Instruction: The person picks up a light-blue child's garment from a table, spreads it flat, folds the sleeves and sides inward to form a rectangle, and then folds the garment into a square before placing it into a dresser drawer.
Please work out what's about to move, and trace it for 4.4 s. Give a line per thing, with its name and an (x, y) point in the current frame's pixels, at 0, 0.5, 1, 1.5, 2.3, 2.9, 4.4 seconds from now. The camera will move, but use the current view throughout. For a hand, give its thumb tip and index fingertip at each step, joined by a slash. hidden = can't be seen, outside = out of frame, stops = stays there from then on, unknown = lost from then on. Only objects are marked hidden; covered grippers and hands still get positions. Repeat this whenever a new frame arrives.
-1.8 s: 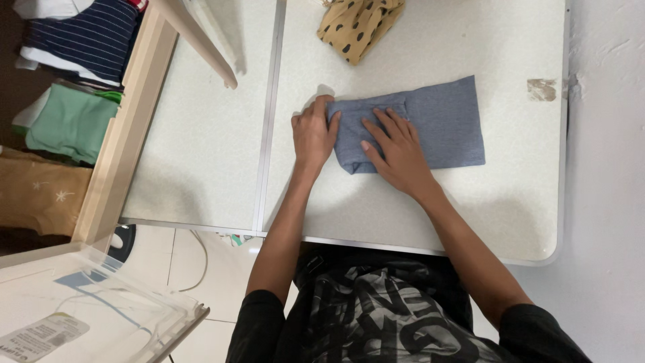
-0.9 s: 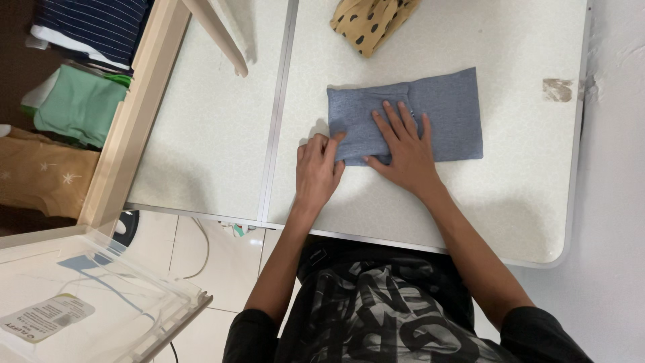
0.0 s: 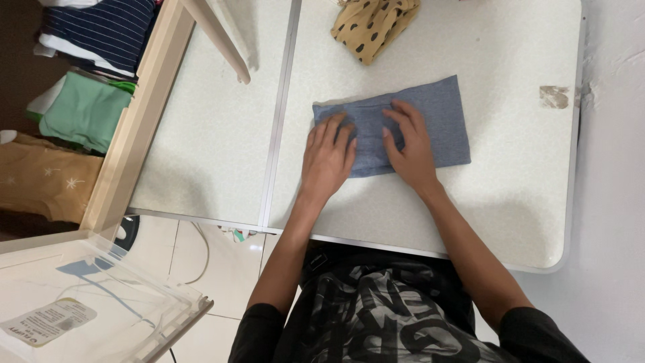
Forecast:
light-blue child's garment: (391, 129) (391, 127) (391, 127) (390, 128) (389, 128) (389, 131) (349, 128)
left hand: (354, 142)/(350, 126) (363, 145)/(353, 113) (349, 144)/(350, 109) (332, 150)/(313, 115) (356, 137)/(347, 104) (330, 143)/(325, 113) (280, 100)/(286, 100)
right hand: (384, 131)/(385, 112) (381, 122)/(389, 97) (362, 127)/(366, 98) (361, 129)/(366, 99) (375, 127)/(375, 99) (378, 129)/(379, 101) (323, 168)/(321, 150)

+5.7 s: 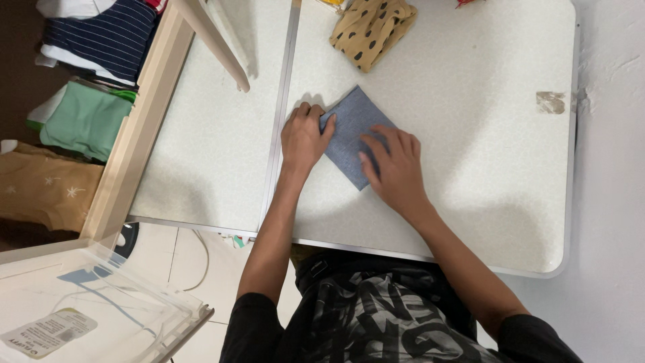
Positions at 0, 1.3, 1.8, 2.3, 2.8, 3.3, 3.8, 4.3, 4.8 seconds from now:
left hand: (333, 118)/(321, 119) (326, 151)/(321, 151) (344, 139)/(339, 120) (358, 133)/(354, 104) (359, 134)/(356, 105) (360, 134)/(356, 105) (351, 136)/(346, 109) (342, 148)/(334, 119) (356, 131)/(353, 106)
right hand: (362, 157)/(364, 140) (399, 157)/(397, 139) (382, 139)/(383, 123) (368, 133)/(372, 106) (377, 136)/(387, 106) (389, 131)/(390, 98) (373, 129)/(375, 102) stops

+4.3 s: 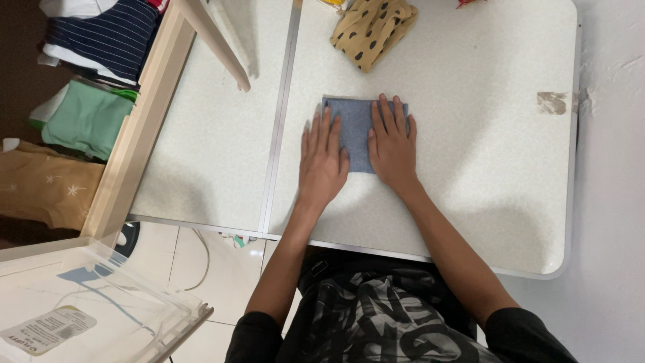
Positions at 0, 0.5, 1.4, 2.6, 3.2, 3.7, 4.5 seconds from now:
left hand: (344, 149)/(336, 119) (358, 131)/(354, 106) (342, 143)/(332, 119) (327, 113)/(320, 107) (350, 139)/(341, 113) (349, 142)/(340, 113) (335, 165)/(324, 137)
right hand: (373, 130)/(376, 103) (373, 132)/(375, 104) (381, 139)/(389, 103) (354, 135)/(356, 115) (363, 138)/(363, 110) (391, 129)/(396, 101) (364, 133)/(362, 109)

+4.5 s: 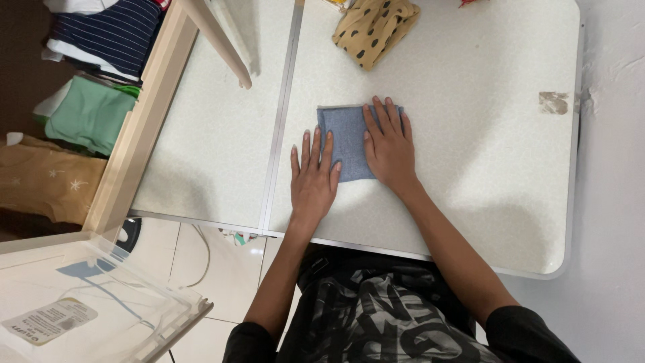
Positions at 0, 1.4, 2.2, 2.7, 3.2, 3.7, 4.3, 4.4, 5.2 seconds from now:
light-blue child's garment: (360, 143) (362, 143) (351, 143) (341, 142) stops
left hand: (338, 164)/(327, 136) (329, 143)/(311, 127) (326, 147)/(312, 133) (331, 142)/(321, 119) (337, 145)/(332, 118) (316, 169)/(304, 158) (319, 178)/(309, 180) (319, 178)/(308, 179) (342, 143)/(337, 117)
right hand: (367, 133)/(366, 108) (394, 138)/(407, 126) (377, 134)/(388, 120) (359, 132)/(360, 109) (353, 139)/(350, 112) (353, 137)/(350, 111) (321, 140)/(310, 116) (320, 141)/(309, 117) (352, 132)/(350, 106)

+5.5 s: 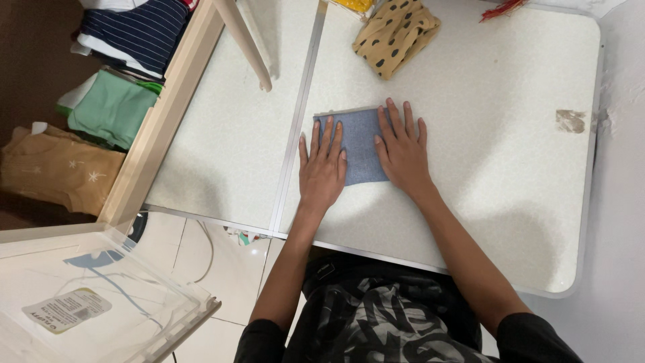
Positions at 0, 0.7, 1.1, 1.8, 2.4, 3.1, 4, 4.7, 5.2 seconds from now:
light-blue child's garment: (358, 147) (358, 147) (348, 146) (240, 143) (226, 153) stops
clear plastic dresser door with beige edge: (249, 39) (249, 39) (249, 39) (249, 39) (249, 39) (188, 51) (283, 4) outside outside
left hand: (342, 152)/(338, 125) (333, 151)/(318, 145) (321, 151)/(309, 143) (207, 160)/(196, 155) (190, 168)/(182, 162) (196, 136)/(171, 113) (297, 87)/(289, 59) (215, 152)/(201, 142) (207, 167)/(192, 172)
right hand: (378, 139)/(381, 110) (380, 140)/(395, 134) (368, 136)/(380, 131) (264, 131)/(258, 124) (246, 139)/(239, 131) (215, 125)/(197, 98) (314, 81)/(298, 52) (262, 129)/(268, 116) (245, 146)/(253, 136)

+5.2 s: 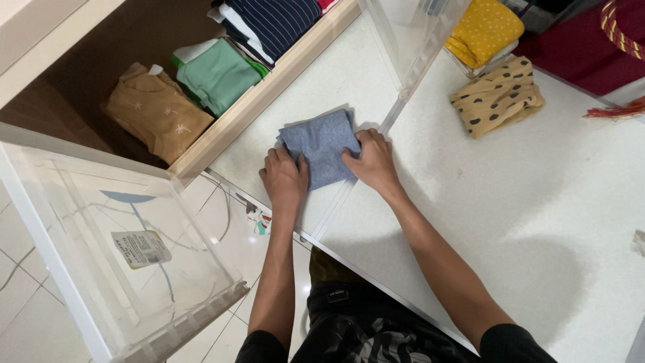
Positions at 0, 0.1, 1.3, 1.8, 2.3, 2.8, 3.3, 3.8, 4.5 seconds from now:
light-blue child's garment: (321, 149) (319, 147) (195, 87) (176, 69) (176, 75) (175, 73) (175, 69) (180, 75) (177, 81)
left hand: (302, 157)/(287, 155) (299, 155)/(286, 153) (165, 119)/(157, 102) (161, 106)/(138, 75) (166, 102)/(144, 78) (163, 95)/(146, 79) (173, 90)/(157, 72) (182, 97)/(165, 84) (208, 109)/(192, 94)
right hand: (343, 152)/(354, 145) (343, 150)/(351, 146) (226, 73)/(210, 48) (210, 58)/(194, 52) (222, 67)/(202, 59) (217, 78)/(207, 64) (205, 74)/(194, 54) (197, 77)/(194, 56) (219, 97)/(212, 84)

